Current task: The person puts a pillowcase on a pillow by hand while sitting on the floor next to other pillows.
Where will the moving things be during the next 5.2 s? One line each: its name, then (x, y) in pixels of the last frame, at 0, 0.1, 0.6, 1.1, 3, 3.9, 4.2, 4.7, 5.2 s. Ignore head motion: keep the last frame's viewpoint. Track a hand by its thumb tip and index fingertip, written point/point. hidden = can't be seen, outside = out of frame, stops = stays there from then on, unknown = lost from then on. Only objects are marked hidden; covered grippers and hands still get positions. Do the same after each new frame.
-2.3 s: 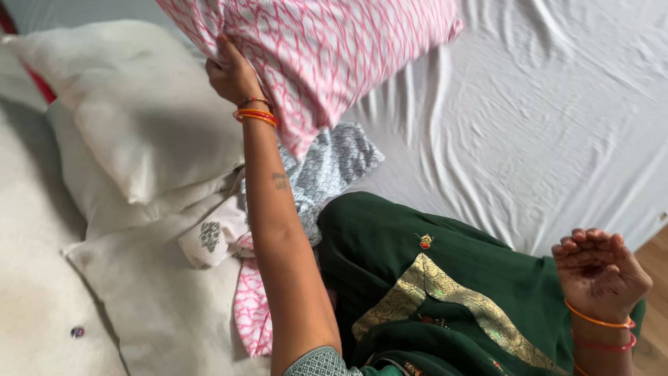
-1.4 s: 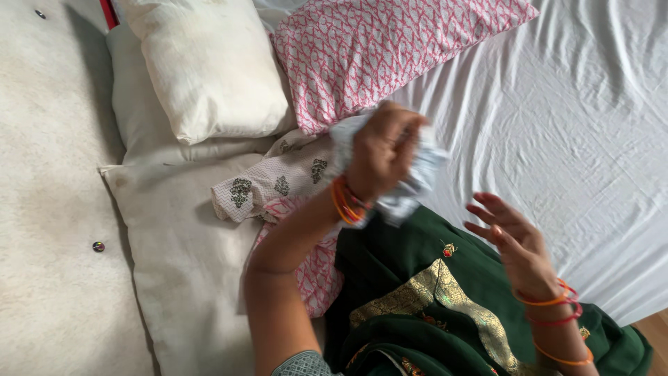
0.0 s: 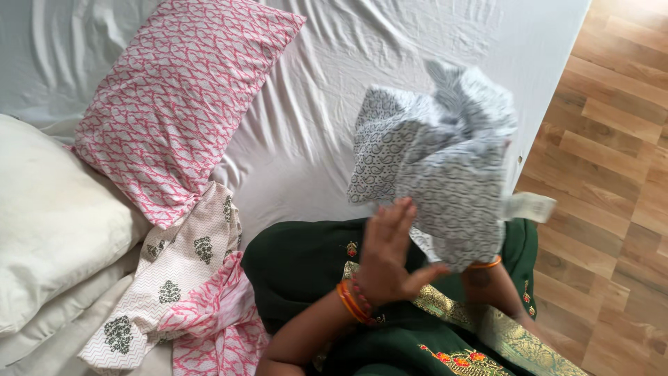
blue-gray patterned pillowcase: (444, 162) (431, 166) (374, 167) (388, 194) (445, 98) (438, 87) (444, 88) (441, 87) (391, 105)
left hand: (441, 267)/(411, 209) (459, 286)/(428, 218) (272, 206)/(280, 194) (368, 306)/(395, 303) (388, 230)/(400, 211) (323, 142)/(314, 138) (324, 124)/(319, 136) (321, 116)/(323, 119) (297, 104)/(294, 103)
right hand: (478, 183)/(451, 171) (459, 174)/(434, 166) (475, 154)/(449, 152) (406, 221)/(361, 196) unknown

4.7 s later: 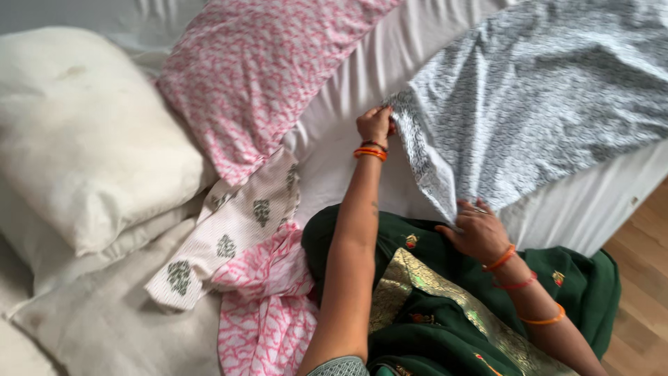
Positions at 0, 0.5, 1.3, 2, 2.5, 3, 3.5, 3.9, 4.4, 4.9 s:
blue-gray patterned pillowcase: (538, 99) (475, 111) (533, 103) (533, 103) (533, 103) (533, 103) (533, 103) (517, 106) (511, 101) (507, 98)
cream pillow: (120, 324) (120, 324) outside outside (296, 244) (344, 275) (378, 292) (358, 289) (349, 282) (343, 280)
left hand: (385, 104)/(386, 107) (366, 88)/(362, 86) (110, 335)/(52, 372) (235, 321)/(235, 334) (370, 289)/(368, 284) (412, 371)/(414, 362) (381, 153)/(347, 132) (389, 156)/(360, 149) (386, 158)/(371, 153) (386, 156)/(379, 152)
right hand: (440, 231)/(459, 230) (427, 214)/(424, 207) (276, 341)/(255, 324) (309, 255)/(276, 247) (444, 188)/(410, 175) (416, 201)/(409, 177) (441, 187)/(433, 181) (411, 186)/(420, 172) (422, 187)/(425, 187) (450, 173)/(447, 170)

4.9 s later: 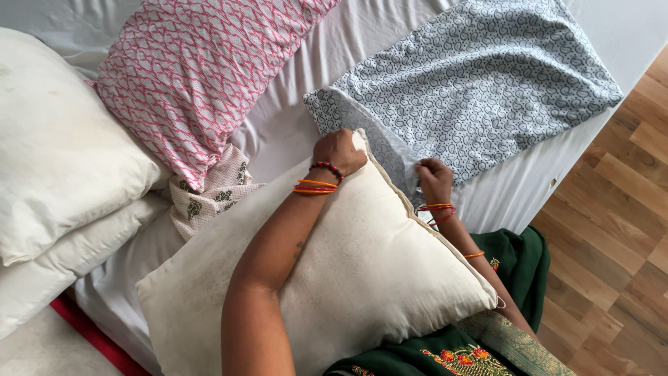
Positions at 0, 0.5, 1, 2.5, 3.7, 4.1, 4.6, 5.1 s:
blue-gray patterned pillowcase: (470, 94) (483, 83) (499, 79) (508, 103) (514, 102) (517, 96) (514, 113) (513, 112)
cream pillow: (318, 277) (313, 266) (306, 245) (286, 249) (322, 262) (330, 266) (326, 270) (317, 272)
left hand: (358, 153)/(351, 148) (407, 145)/(410, 141) (362, 101)/(360, 98) (410, 227)/(422, 194) (380, 157)/(363, 136) (394, 169)/(384, 141) (385, 147)/(368, 146) (373, 129)/(357, 121)
right hand: (421, 167)/(418, 164) (455, 162)/(454, 158) (461, 181)/(457, 177) (429, 183)/(427, 180) (402, 127)/(407, 128) (397, 106)/(395, 102) (381, 132)/(375, 128) (380, 141)/(369, 135)

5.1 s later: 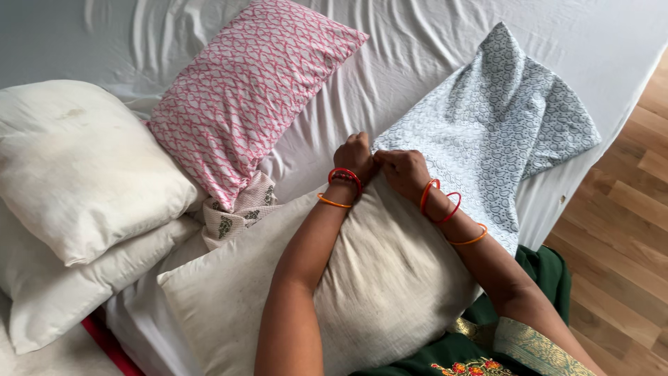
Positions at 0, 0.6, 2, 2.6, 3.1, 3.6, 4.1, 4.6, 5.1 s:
blue-gray patterned pillowcase: (496, 125) (475, 135) (457, 122) (465, 120) (469, 124) (486, 96) (482, 108) (483, 96) (488, 109)
cream pillow: (329, 287) (313, 284) (323, 263) (316, 262) (322, 266) (372, 232) (444, 249) (440, 242) (440, 252)
left hand: (378, 152)/(364, 146) (346, 168)/(345, 167) (419, 284)/(432, 225) (421, 234)/(420, 229) (360, 146)/(343, 134) (356, 116)/(336, 129) (423, 160)/(404, 155) (422, 154)/(402, 141) (405, 147)/(392, 139)
right hand: (384, 161)/(375, 155) (400, 190)/(400, 181) (476, 200)/(465, 196) (451, 218)/(441, 228) (457, 213)/(439, 211) (486, 142)/(488, 131) (541, 205)/(551, 202) (418, 125)/(427, 108) (420, 152)/(416, 152)

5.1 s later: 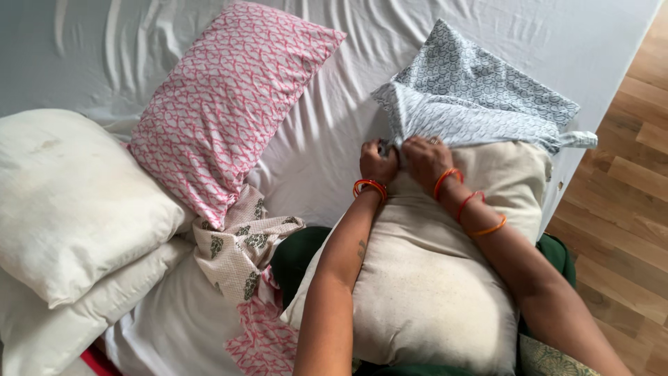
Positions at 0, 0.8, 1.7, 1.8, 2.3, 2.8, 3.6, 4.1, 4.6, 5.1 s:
cream pillow: (438, 251) (434, 247) (444, 246) (442, 246) (448, 238) (440, 243) (447, 245) (443, 245) (438, 248) (438, 255)
left hand: (393, 145)/(379, 137) (383, 140)/(384, 130) (384, 149)/(382, 144) (383, 146)/(382, 143) (380, 133)/(382, 132) (365, 145)/(363, 144) (392, 138)/(388, 143) (379, 139)/(373, 148) (394, 139)/(394, 150) (376, 149)/(372, 132)
right hand: (409, 150)/(405, 149) (438, 136)/(451, 113) (538, 174)/(540, 169) (541, 181)/(542, 174) (571, 139)/(566, 129) (522, 130)/(529, 133) (538, 155)/(540, 159) (519, 180)/(532, 174) (439, 124)/(441, 113) (425, 159)/(421, 149)

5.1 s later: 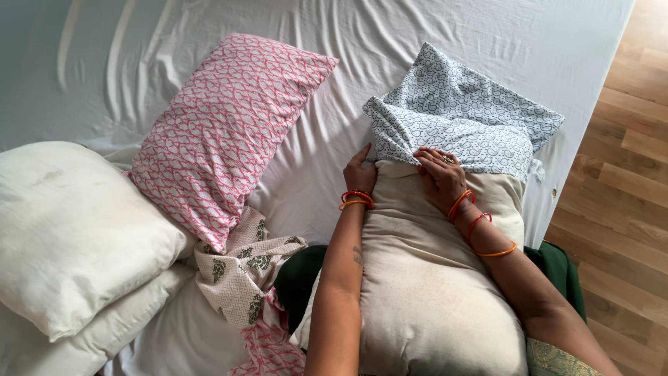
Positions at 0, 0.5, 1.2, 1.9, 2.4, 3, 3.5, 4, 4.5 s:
blue-gray patterned pillowcase: (461, 117) (457, 119) (457, 118) (466, 107) (451, 117) (447, 115) (453, 118) (465, 121) (451, 118)
left hand: (372, 160)/(367, 144) (373, 176)/(370, 178) (364, 184)/(361, 185) (410, 161)/(398, 139) (362, 155)/(363, 141) (364, 173)/(362, 174) (367, 167)/(367, 161) (372, 173)/(372, 169) (358, 173)/(356, 173)
right hand: (421, 167)/(415, 158) (437, 162)/(432, 149) (510, 200)/(513, 205) (488, 145)/(489, 144) (425, 191)/(437, 193) (488, 158)/(498, 132) (499, 195)/(500, 186) (517, 183)/(522, 173) (491, 207)/(493, 196)

